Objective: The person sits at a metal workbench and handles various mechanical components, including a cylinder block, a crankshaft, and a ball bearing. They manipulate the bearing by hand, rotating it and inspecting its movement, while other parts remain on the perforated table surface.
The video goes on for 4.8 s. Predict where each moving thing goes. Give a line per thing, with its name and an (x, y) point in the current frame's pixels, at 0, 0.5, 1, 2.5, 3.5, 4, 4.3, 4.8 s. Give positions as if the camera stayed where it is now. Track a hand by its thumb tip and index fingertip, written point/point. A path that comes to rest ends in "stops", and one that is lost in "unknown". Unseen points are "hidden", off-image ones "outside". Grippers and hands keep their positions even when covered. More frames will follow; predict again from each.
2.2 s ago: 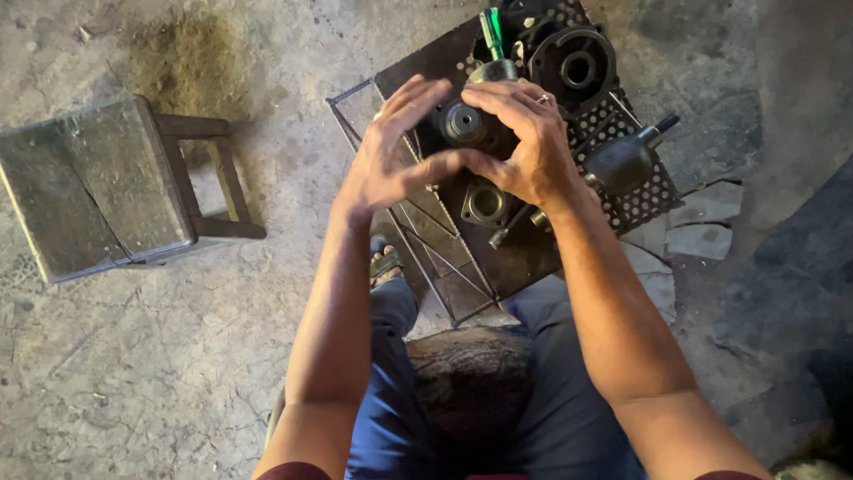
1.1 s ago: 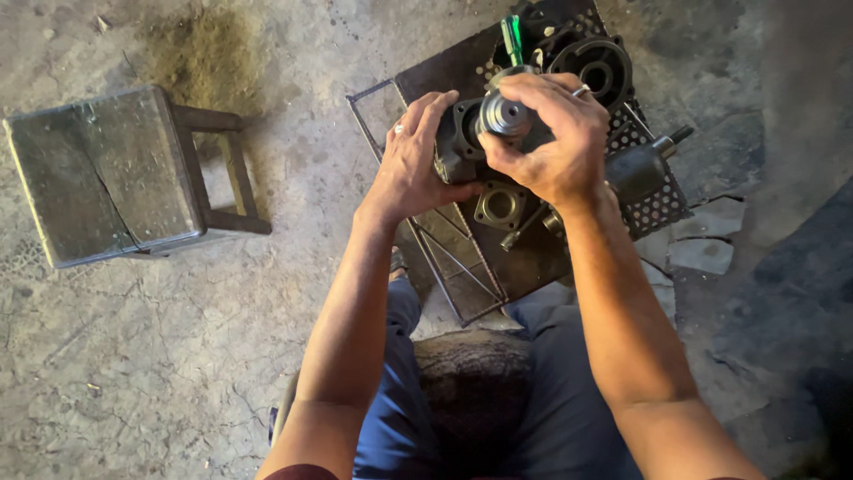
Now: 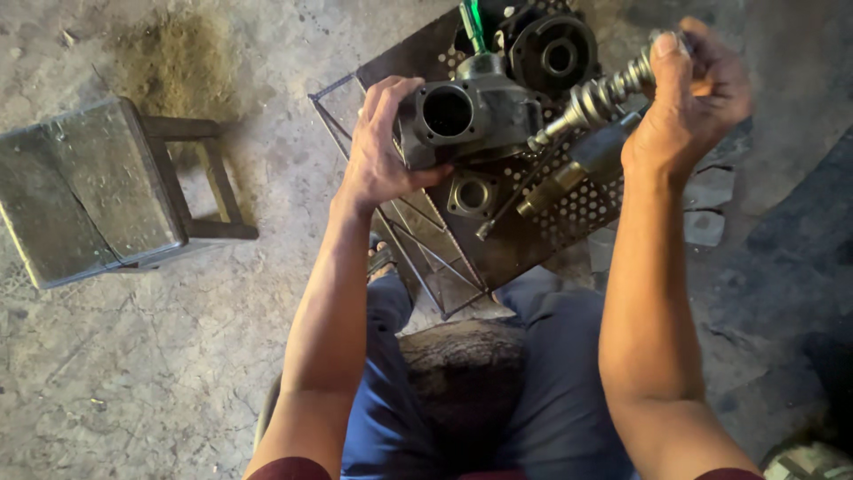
grey cast metal housing: (467, 117) (414, 113) (422, 107) stops
steel worm gear shaft: (606, 96) (567, 113) (533, 123) (489, 169) (501, 180) (501, 179) (499, 174) (505, 158)
left hand: (443, 169)/(417, 82) (409, 165)/(353, 99) (420, 174)/(363, 73) (466, 203)/(444, 186) (497, 215)/(480, 179) (495, 218)/(479, 172) (486, 202)/(479, 171) (478, 169)/(490, 136)
right hand: (668, 43)/(685, 30) (603, 63)/(610, 56) (559, 78)/(572, 67) (517, 180)/(513, 163) (518, 168)/(508, 154) (523, 174)/(511, 152) (521, 169)/(516, 147) (519, 179)/(516, 140)

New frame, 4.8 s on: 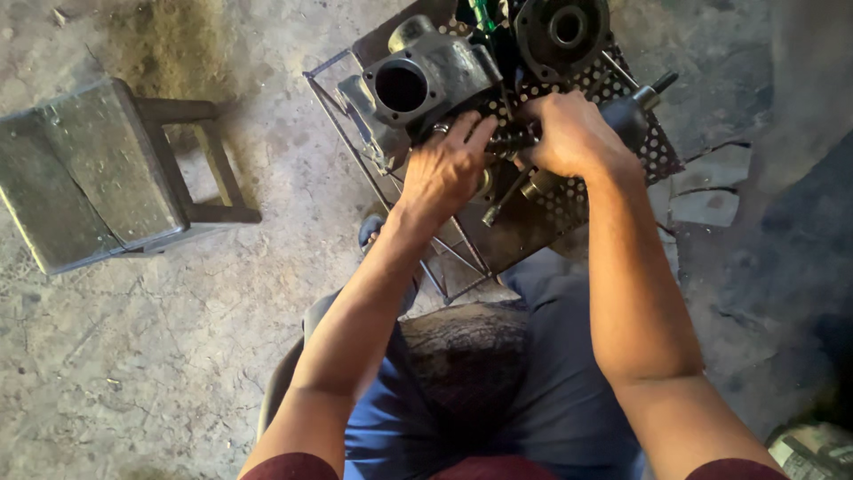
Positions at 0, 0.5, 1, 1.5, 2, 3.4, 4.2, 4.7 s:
steel worm gear shaft: (507, 139) (469, 152) (469, 152) (455, 158) (464, 149) (479, 30) (475, 60) (468, 82)
left hand: (477, 152)/(488, 116) (428, 153)/(423, 146) (383, 179)/(330, 137) (392, 159)/(372, 147) (386, 148)/(366, 128) stops
right hand: (521, 161)/(518, 119) (534, 138)/(539, 117) (464, 222)/(460, 210) (444, 180)/(441, 126) (447, 166)/(446, 143) (470, 7)/outside (456, 18)/(459, 13) (468, 156)/(463, 138)

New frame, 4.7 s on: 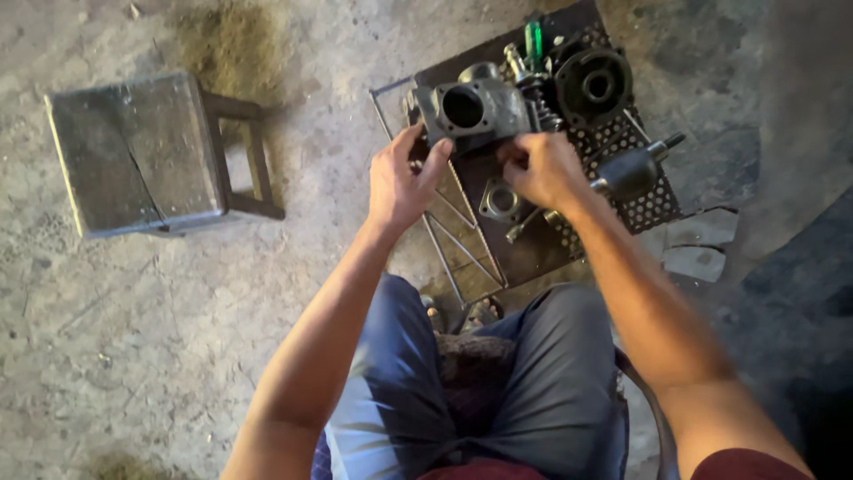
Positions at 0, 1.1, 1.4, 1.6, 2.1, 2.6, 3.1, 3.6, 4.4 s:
caged ball bearing ring: hidden hidden hidden hidden (508, 215) (478, 217) (459, 200) stops
round black metal cover: (594, 85) (594, 85) (594, 85) (594, 85) (594, 85) (594, 85) (585, 76) (613, 108) (630, 117)
black cloth with white spots: (558, 43) (558, 43) (558, 43) (558, 43) (558, 43) (558, 43) (558, 43) (558, 43) (591, 59)
left hand: (448, 143)/(424, 128) (447, 145)/(429, 128) (448, 141)/(430, 131) (447, 143)/(422, 124) (485, 224)/(486, 178) (483, 243)/(475, 183) (473, 224)/(456, 171) stops
right hand: (506, 168)/(504, 153) (460, 163)/(463, 145) (470, 162)/(484, 153) (482, 165)/(489, 157) (537, 221)/(525, 211) (531, 200)/(526, 194) (559, 105)/(600, 26) (597, 94)/(638, 68) (599, 42)/(602, 25)

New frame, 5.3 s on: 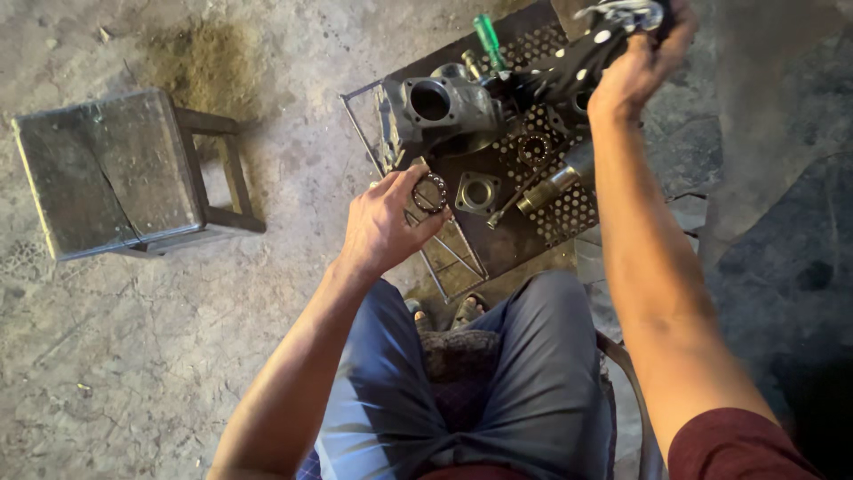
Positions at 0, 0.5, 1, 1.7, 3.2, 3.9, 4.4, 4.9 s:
caged ball bearing ring: (428, 193) (426, 188) (416, 194) (472, 231) (487, 221) (499, 214) (490, 213) (484, 207)
black cloth with white spots: (593, 51) (604, 41) (608, 162) outside (566, 285) (585, 250) (588, 265) (576, 257)
left hand: (446, 215)/(425, 166) (443, 212)/(422, 164) (435, 215)/(413, 161) (495, 260)/(469, 191) (492, 247)/(491, 190) (499, 238)/(507, 196) (480, 216)/(493, 203) (475, 203)/(483, 188)
right hand: (634, 37)/outside outside unknown

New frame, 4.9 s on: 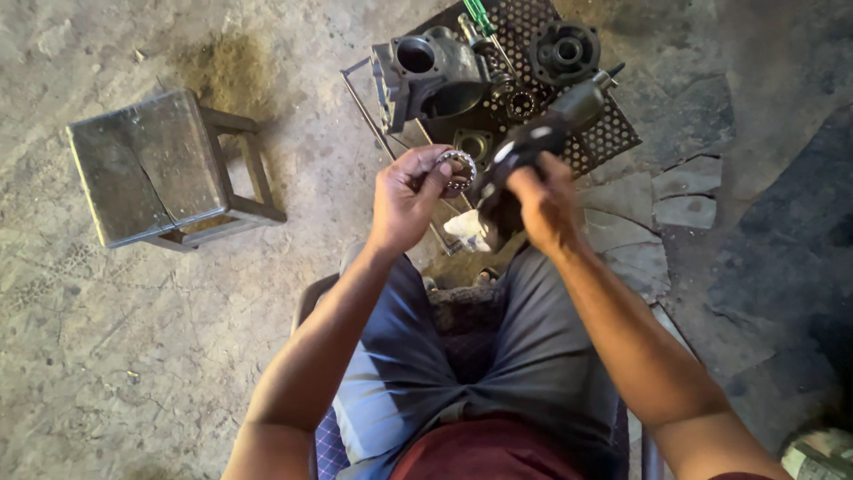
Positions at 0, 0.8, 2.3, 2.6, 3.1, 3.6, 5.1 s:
caged ball bearing ring: (456, 171) (457, 177) (509, 128) (510, 128) (479, 116) (477, 126) (477, 125)
black cloth with white spots: (509, 173) (467, 249) (467, 359) (465, 318) stops
left hand: (447, 167)/(454, 153) (454, 174)/(457, 168) (473, 271)/(469, 258) (447, 154)/(443, 143) (466, 149)/(453, 127) (460, 129)/(460, 116) (472, 153)/(469, 134)
right hand: (516, 174)/(504, 168) (462, 218)/(474, 201) (513, 129)/(511, 116) (513, 127)/(511, 115) (491, 118)/(494, 105) (494, 128)/(489, 111) (487, 132)/(491, 116)

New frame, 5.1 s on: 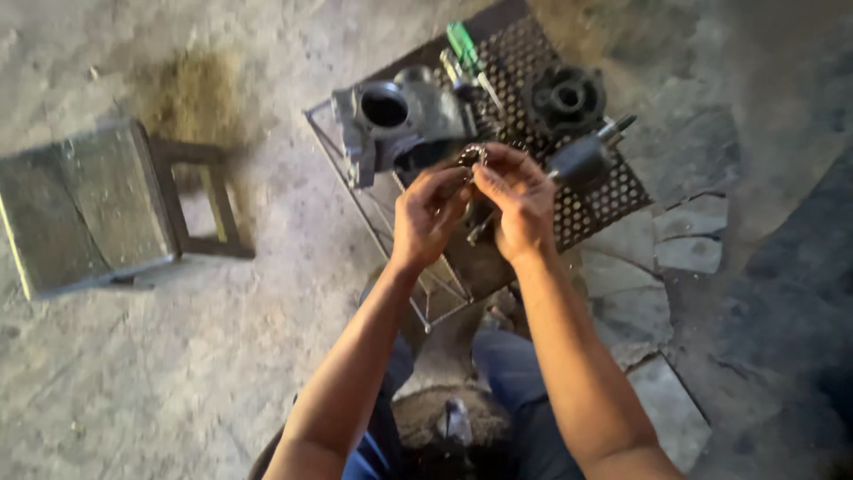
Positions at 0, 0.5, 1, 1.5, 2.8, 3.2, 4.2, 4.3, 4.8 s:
caged ball bearing ring: (472, 161) (465, 180) (460, 171) stops
left hand: (465, 193)/(462, 169) (443, 188)/(454, 180) (463, 195)/(445, 147) (470, 199)/(449, 147) (458, 199)/(450, 151) (459, 198)/(449, 150) stops
right hand: (484, 173)/(489, 152) (491, 179)/(484, 157) (483, 183)/(484, 164) (484, 182)/(481, 164) (480, 187)/(473, 169) (487, 180)/(472, 168) (477, 182)/(469, 168) (475, 183)/(468, 170) (469, 185)/(466, 170)

